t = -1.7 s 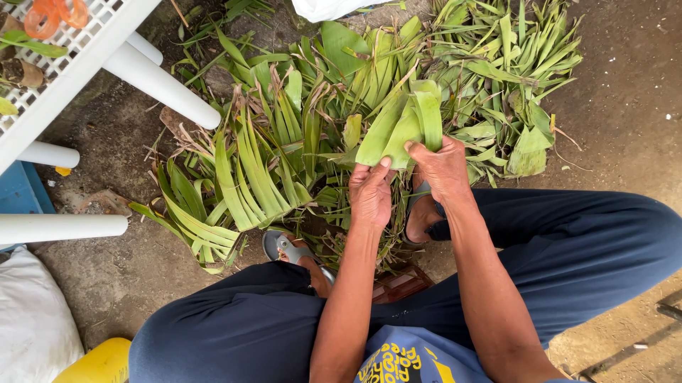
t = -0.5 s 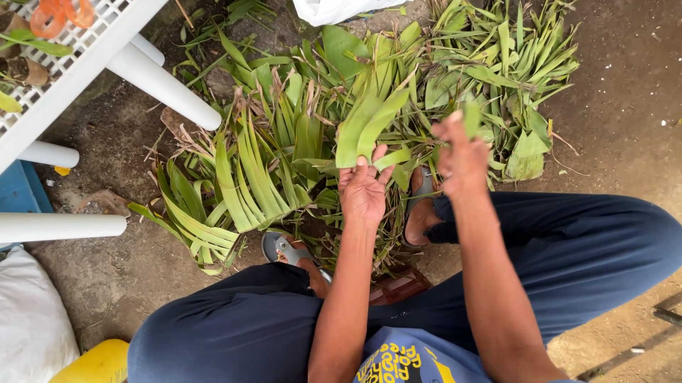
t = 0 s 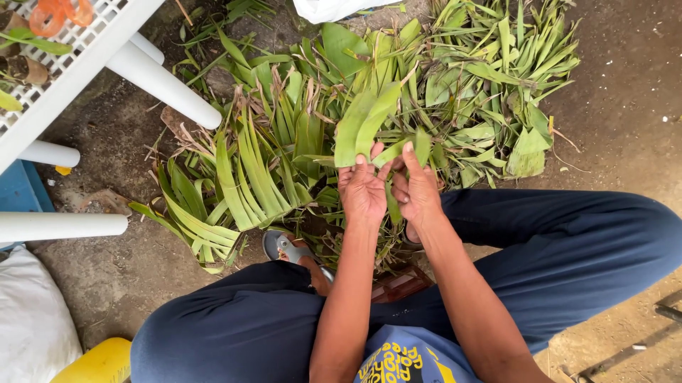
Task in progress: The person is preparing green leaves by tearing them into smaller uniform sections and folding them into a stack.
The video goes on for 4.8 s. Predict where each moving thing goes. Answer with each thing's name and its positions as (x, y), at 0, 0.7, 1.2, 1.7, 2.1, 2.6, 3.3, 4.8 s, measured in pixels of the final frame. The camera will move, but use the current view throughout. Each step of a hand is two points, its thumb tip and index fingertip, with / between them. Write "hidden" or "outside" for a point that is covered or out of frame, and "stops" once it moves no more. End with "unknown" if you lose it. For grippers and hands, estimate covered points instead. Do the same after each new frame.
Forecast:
broad green banana leaf section: (363, 124) (369, 130) (378, 128) (377, 127) (374, 129) (379, 128) (380, 129) (366, 131)
bunch of green leaf strips: (422, 146) (432, 128) (480, 117) (434, 118) (427, 122) (432, 122) (432, 121) (424, 122)
left hand: (362, 157)/(354, 146) (356, 159)/(363, 167) (367, 152)/(370, 162) (374, 156)/(367, 147) (373, 155)/(365, 146) (381, 156)/(372, 147) (381, 156)/(374, 147) (370, 158)/(369, 153)
right hand: (405, 142)/(397, 161) (394, 143)/(404, 150) (462, 117)/(462, 123) (407, 139)/(402, 136) (394, 144)/(394, 144) (395, 147)/(399, 147) (396, 146)/(401, 148) (399, 146)/(403, 128)

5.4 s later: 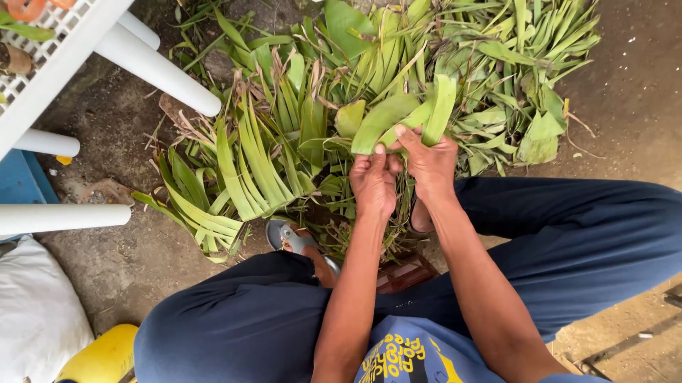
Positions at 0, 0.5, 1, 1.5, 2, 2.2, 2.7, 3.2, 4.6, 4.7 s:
broad green banana leaf section: (384, 120) (369, 121) (388, 120) (413, 138) (442, 119) (430, 128) (388, 125) (396, 110) (386, 118) (380, 114)
bunch of green leaf strips: (440, 110) (486, 104) (474, 113) (444, 125) (479, 94) (472, 100) (444, 99) (475, 94) (470, 120) (470, 112)
left hand: (383, 145)/(382, 139) (356, 142)/(370, 162) (373, 143)/(397, 138) (401, 150)/(419, 165) (365, 136)/(409, 163) (396, 135)/(427, 141) (399, 145)/(385, 131) (389, 145)/(383, 135) (381, 144)/(374, 140) (380, 139)/(374, 134)
right hand: (395, 130)/(405, 135) (451, 99)/(452, 103) (452, 115)/(436, 123) (414, 137)/(420, 154) (441, 128)/(453, 137) (436, 143)/(452, 150) (413, 140)/(420, 140) (424, 126)/(428, 109) (415, 145)/(414, 139) (422, 134)/(420, 132)

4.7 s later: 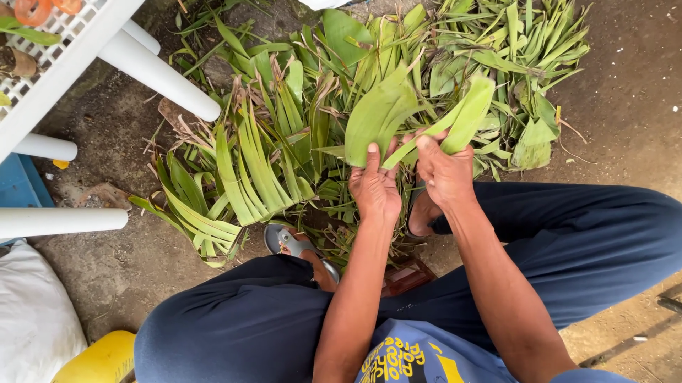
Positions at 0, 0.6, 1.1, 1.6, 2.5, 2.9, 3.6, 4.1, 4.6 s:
broad green banana leaf section: (377, 119) (374, 121) (385, 109) (373, 113) (356, 117) (355, 120) (368, 126) (363, 126) (360, 126)
bunch of green leaf strips: (466, 117) (458, 118) (473, 115) (469, 120) (453, 145) (446, 156) (448, 152) (440, 132) (464, 109)
left hand: (378, 144)/(372, 139) (371, 149)/(375, 141) (367, 153)/(375, 147) (376, 151)/(371, 142) (380, 153)/(371, 142) (380, 151)/(371, 142) (391, 154)/(383, 147) (391, 153)/(383, 147) (360, 151)/(376, 149)
right hand: (419, 139)/(417, 137) (412, 142)/(420, 144) (428, 128)/(436, 137) (438, 135)/(432, 129) (439, 130)/(425, 154) (460, 129)/(439, 157) (466, 126)/(439, 148) (415, 135)/(416, 147) (425, 118)/(433, 122)

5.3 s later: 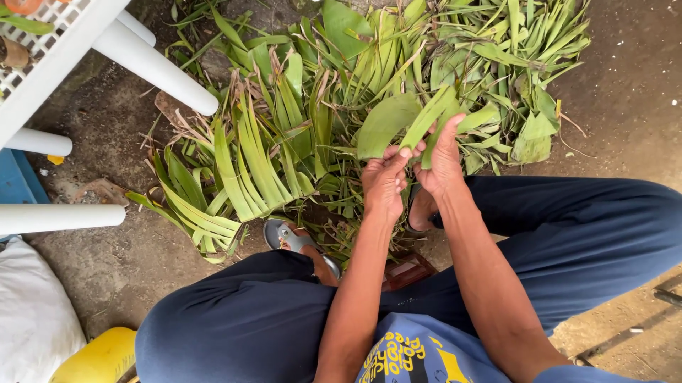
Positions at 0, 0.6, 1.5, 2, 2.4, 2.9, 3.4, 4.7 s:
broad green banana leaf section: (385, 122) (390, 125) (386, 132) (366, 130) (394, 127) (401, 115) (372, 113) (387, 110)
bunch of green leaf strips: (443, 122) (463, 118) (452, 121) (444, 146) (440, 116) (448, 103) (441, 138) (440, 92)
left hand: (409, 152)/(404, 149) (427, 158)/(413, 151) (398, 155)/(403, 160) (368, 150)/(388, 151) (394, 151)/(410, 161) (373, 138)/(379, 129) (346, 146)/(353, 145) (367, 151)/(362, 143)
right hand: (463, 116)/(427, 133) (453, 106)/(431, 130) (424, 125)/(417, 147) (449, 132)/(426, 151) (403, 132)/(408, 146) (412, 129)/(415, 136) (441, 132)/(414, 149) (396, 132)/(405, 138)

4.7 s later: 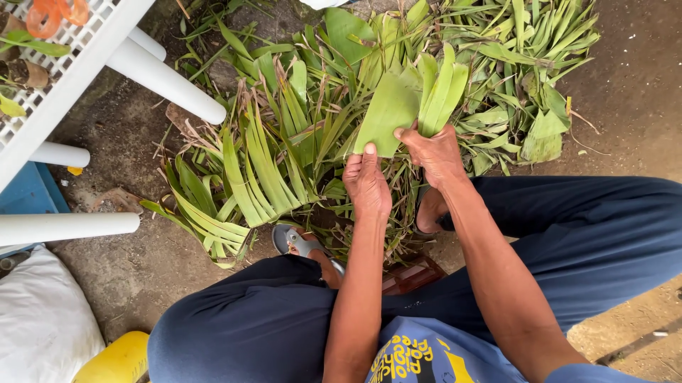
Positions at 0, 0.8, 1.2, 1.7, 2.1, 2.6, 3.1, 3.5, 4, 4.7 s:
broad green banana leaf section: (389, 113) (388, 114) (386, 116) (370, 102) (374, 112) (365, 113) (377, 123) (378, 123) (387, 120) (388, 120)
bunch of green leaf strips: (440, 94) (437, 95) (436, 101) (562, 54) (432, 107) (465, 123) (450, 116) (454, 105) (430, 102) (433, 99)
left hand: (371, 153)/(366, 146) (370, 153)/(365, 144) (369, 147)/(363, 137) (344, 150)/(345, 148) (354, 152)/(353, 145) (340, 152)/(345, 155) (364, 151)/(367, 148) (367, 150)/(370, 148) (371, 150)/(373, 150) (376, 150)/(378, 153)
right hand: (397, 135)/(407, 140) (396, 136)/(405, 140) (391, 132)/(398, 136) (504, 41)/(502, 41) (387, 131)/(393, 131) (433, 111)/(435, 123) (424, 120)/(421, 129) (428, 114)/(410, 128) (390, 141)/(398, 143) (392, 139)/(400, 142)

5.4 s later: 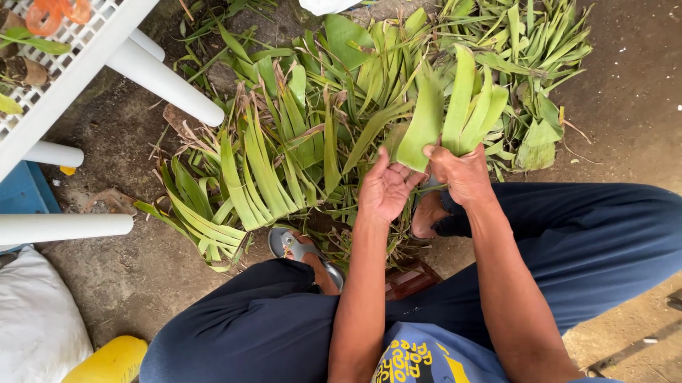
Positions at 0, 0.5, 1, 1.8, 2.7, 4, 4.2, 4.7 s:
broad green banana leaf section: (419, 128) (404, 121) (397, 122) stops
left hand: (380, 150)/(405, 149) (392, 155)/(384, 141) (396, 156)/(384, 140) stops
right hand: (421, 148)/(431, 150) (423, 146)/(430, 152) (414, 139)/(423, 141) stops

